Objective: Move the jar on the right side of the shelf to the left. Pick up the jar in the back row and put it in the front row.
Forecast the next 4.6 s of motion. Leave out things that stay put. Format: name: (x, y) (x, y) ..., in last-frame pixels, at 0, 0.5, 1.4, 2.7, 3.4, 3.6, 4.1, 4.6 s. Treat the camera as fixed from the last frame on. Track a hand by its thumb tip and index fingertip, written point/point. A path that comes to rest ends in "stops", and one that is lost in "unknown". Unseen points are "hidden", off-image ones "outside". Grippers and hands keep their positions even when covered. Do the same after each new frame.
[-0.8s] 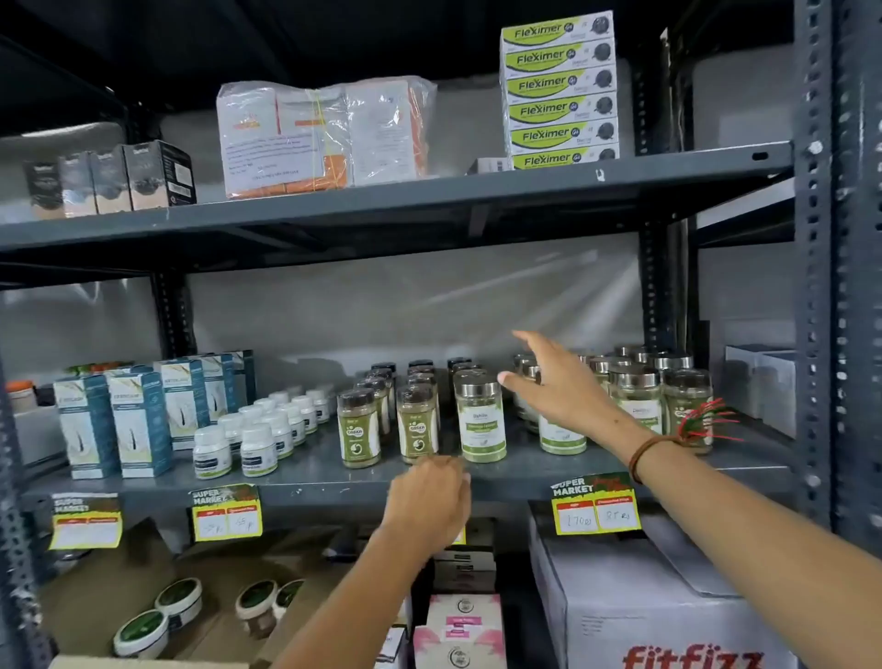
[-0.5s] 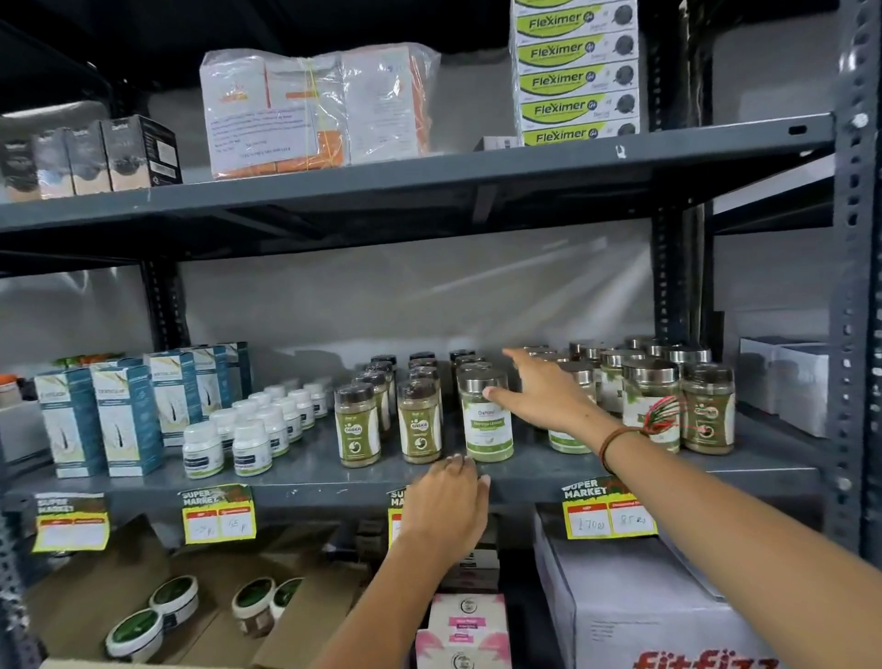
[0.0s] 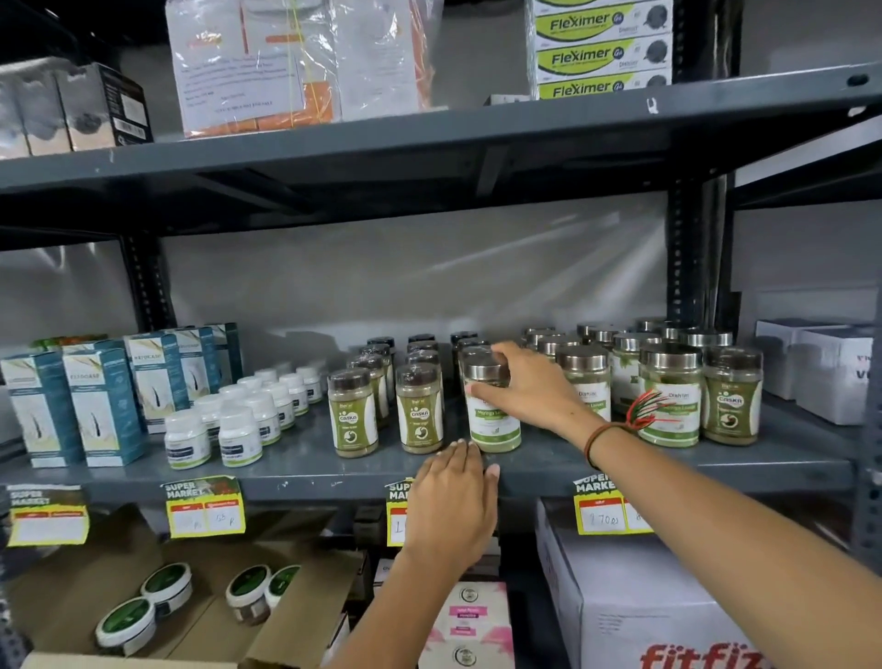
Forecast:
silver-lidded jar with white and green label: (492, 404) (580, 399) (813, 405) (803, 402) stops
dark-lidded jar with olive green label: (732, 396) (732, 396) (732, 396) (726, 394) (736, 294) (694, 263) (515, 386) (489, 403)
right hand: (466, 385)/(493, 346) (548, 368)/(573, 328) (755, 374)/(818, 357) (705, 382)/(717, 339) (714, 306)/(722, 253) (676, 272)/(683, 218) (508, 384)/(502, 339) (474, 396)/(475, 357)

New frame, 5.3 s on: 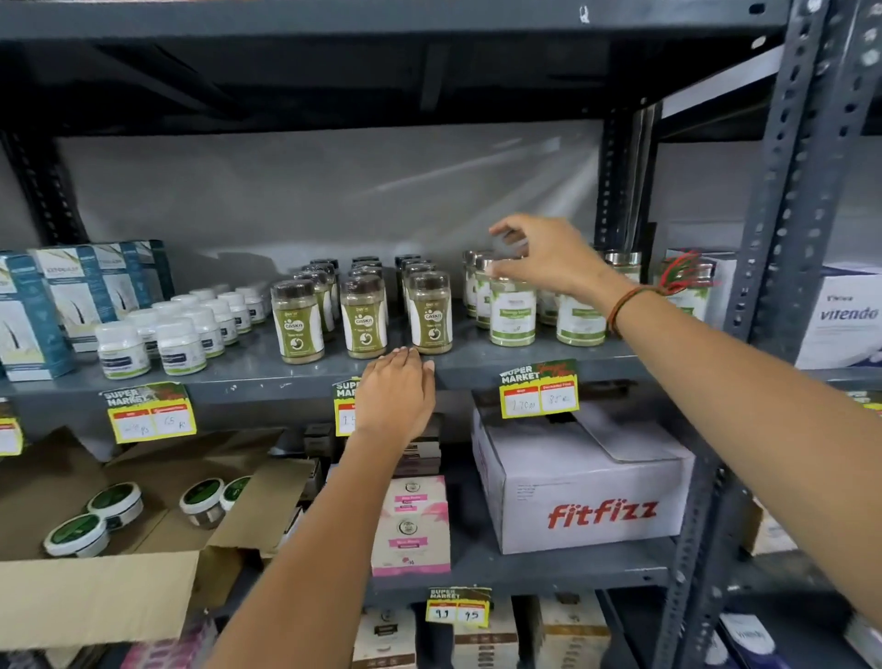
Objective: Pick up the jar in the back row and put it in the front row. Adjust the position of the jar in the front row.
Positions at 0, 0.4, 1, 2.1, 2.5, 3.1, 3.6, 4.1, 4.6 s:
silver-lidded jar with white and green label: (685, 294) (680, 303) (662, 303) (651, 299) stops
right hand: (484, 270)/(490, 233) (652, 275)/(671, 261) (644, 290)/(664, 266) (620, 265)/(634, 224) (568, 281)/(585, 249) (564, 284)/(577, 258) (496, 250)/(508, 212) (423, 333)/(444, 258) (421, 346)/(452, 266)

